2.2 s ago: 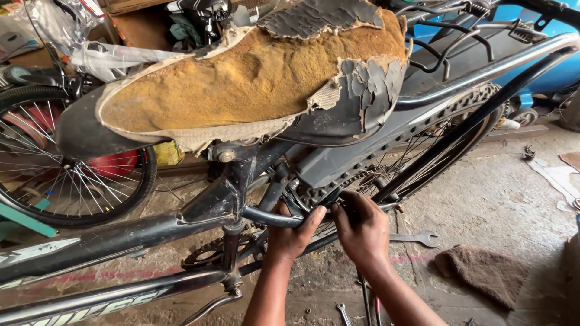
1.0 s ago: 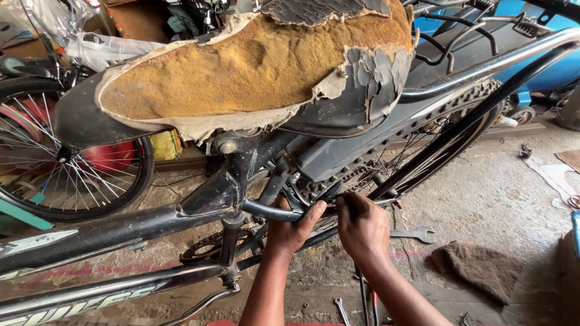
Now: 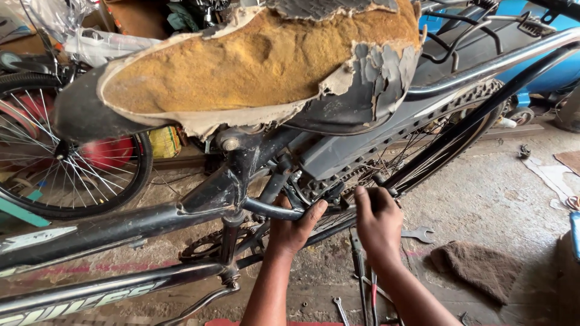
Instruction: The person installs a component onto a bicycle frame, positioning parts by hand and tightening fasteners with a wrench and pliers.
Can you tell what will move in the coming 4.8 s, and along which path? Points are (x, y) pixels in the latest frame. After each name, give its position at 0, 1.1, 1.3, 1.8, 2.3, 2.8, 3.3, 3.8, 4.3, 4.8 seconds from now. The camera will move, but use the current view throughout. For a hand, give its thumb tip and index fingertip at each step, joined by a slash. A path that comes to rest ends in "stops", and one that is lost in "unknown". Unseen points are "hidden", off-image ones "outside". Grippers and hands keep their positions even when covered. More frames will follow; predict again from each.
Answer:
small silver wrench: (342, 312) (344, 302) (344, 309) (341, 311) (353, 210) (315, 195) (298, 201) (314, 193) (312, 183) (313, 181)
left hand: (323, 201)/(310, 198) (323, 197)/(314, 188) (323, 201)/(313, 184) (329, 212)/(322, 193) (327, 201)/(317, 212) (323, 210)/(315, 193) (322, 208)/(311, 203) (321, 212)/(316, 200) (321, 212)/(315, 191) (322, 207)/(315, 200)
right hand: (358, 190)/(357, 199) (342, 318)/(346, 315) (344, 319)/(345, 317) outside/(349, 321) (368, 213)/(356, 202) (334, 202)/(329, 192) (311, 218)/(308, 202) (336, 201)/(327, 195) (324, 175)/(318, 173) (298, 178)/(304, 167)

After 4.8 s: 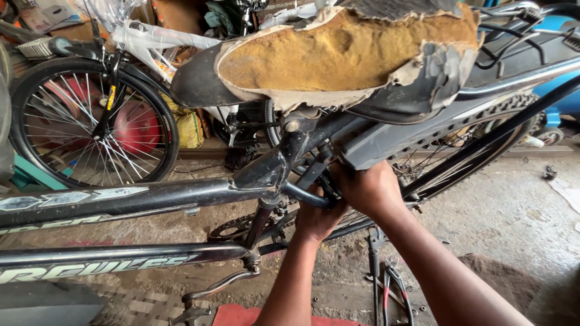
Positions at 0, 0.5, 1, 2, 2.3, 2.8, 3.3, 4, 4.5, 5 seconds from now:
small silver wrench: (352, 170) (351, 170) (343, 170) (345, 173) (344, 174) (338, 176) (340, 175) (342, 177) (336, 177) (350, 172)
left hand: (354, 197)/(345, 192) (365, 198)/(349, 184) (363, 196)/(345, 181) (360, 198)/(338, 184) (347, 196)/(346, 181) (348, 191)/(340, 190) (357, 201)/(335, 190) (361, 201)/(346, 186) (351, 201)/(329, 183) (364, 204)/(338, 180)
right hand: (336, 168)/(341, 159) (355, 179)/(359, 182) (346, 180)/(344, 179) (352, 185)/(353, 176) (354, 185)/(353, 178) (342, 188)/(344, 174) (347, 181)/(347, 186) (351, 190)/(345, 174) (342, 193)/(341, 183) (362, 192)/(357, 180)

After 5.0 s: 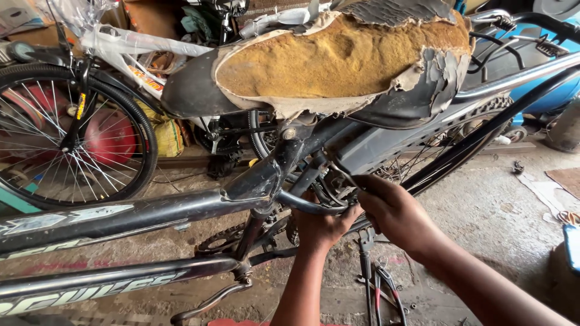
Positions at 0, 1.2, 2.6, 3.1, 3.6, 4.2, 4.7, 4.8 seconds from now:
small silver wrench: (346, 176) (340, 181) (347, 185) (349, 191) (347, 189) (337, 197) (392, 203) (395, 202)
left hand: (361, 207)/(333, 184) (360, 209)/(334, 186) (357, 208)/(326, 186) (359, 208)/(335, 186) (360, 207)/(329, 180) (340, 196)/(328, 195) (360, 221)/(317, 191) (357, 222)/(320, 196)
right hand: (360, 195)/(353, 183) (348, 190)/(343, 197) (365, 197)/(354, 194) (366, 196)/(353, 199) (364, 194)/(353, 198) (345, 203)/(330, 207) (400, 223)/(401, 227) (403, 217)/(407, 222)

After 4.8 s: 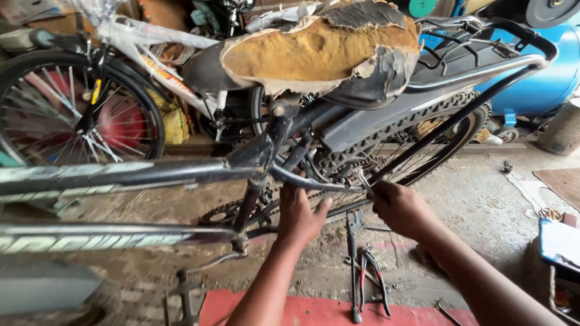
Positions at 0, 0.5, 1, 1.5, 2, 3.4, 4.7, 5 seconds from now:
small silver wrench: (364, 182) (367, 169) (355, 167) (352, 170) (359, 173) (352, 181) (331, 181) (322, 190)
left hand: (331, 198)/(300, 176) (320, 186)/(337, 181) (321, 177)/(326, 176) (321, 178)/(329, 176) (322, 173)/(327, 180) (325, 176)/(328, 178) (324, 189)/(335, 190) (319, 203)/(334, 211)
right hand: (369, 194)/(374, 200) (358, 180)/(363, 180) (338, 179)/(340, 182) (346, 173)/(350, 171) (365, 169)/(359, 168) (356, 178)/(357, 177) (339, 191)/(339, 186) (325, 205)/(327, 200)

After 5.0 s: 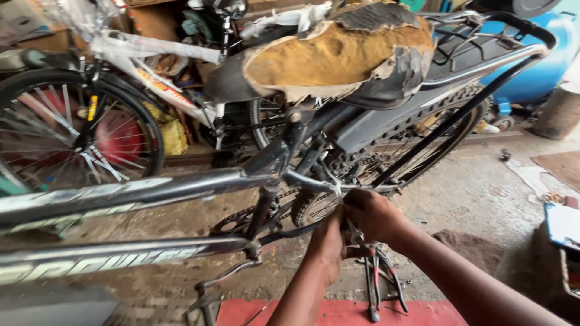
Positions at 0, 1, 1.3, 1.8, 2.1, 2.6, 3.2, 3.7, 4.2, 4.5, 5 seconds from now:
small silver wrench: (339, 192) (303, 194) (301, 195) (319, 198) (316, 201) (299, 194) (314, 198) (334, 204) (303, 198) (302, 194) (307, 194)
left hand: (337, 206)/(352, 212) (302, 206)/(303, 198) (298, 204)/(301, 193) (322, 210)/(326, 209) (324, 211)/(327, 212) (299, 202)/(298, 195) (320, 205)/(322, 201) (323, 206)/(326, 206) (308, 204)/(308, 207) (303, 204)/(303, 204) (308, 201)/(309, 201)
right hand: (343, 207)/(344, 202) (326, 186)/(329, 150) (328, 187)/(330, 148) (328, 187)/(330, 146) (327, 191)/(327, 152) (327, 189)/(329, 149) (332, 183)/(327, 150) (334, 181)/(334, 166) stops

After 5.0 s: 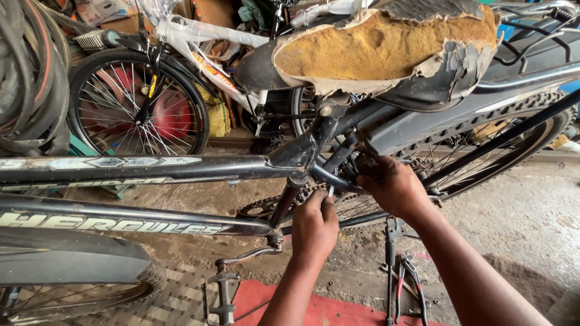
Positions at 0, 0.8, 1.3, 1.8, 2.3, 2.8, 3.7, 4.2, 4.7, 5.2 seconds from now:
left hand: (330, 199)/(331, 198) (342, 211)/(343, 219) (323, 196)/(328, 202) (327, 192)/(331, 199) (325, 195)/(332, 203) (334, 195)/(339, 203) (328, 192)/(334, 197) (342, 195)/(352, 200) (336, 201)/(338, 194) (333, 191)/(333, 183)
right hand: (360, 181)/(362, 167) (362, 178)/(367, 166) (361, 181)/(364, 170) (360, 180)/(362, 170) (360, 181)/(363, 168) (360, 181)/(361, 151) (360, 182)/(361, 160) (360, 181)/(361, 150) (359, 181)/(361, 162) (359, 180)/(361, 155)

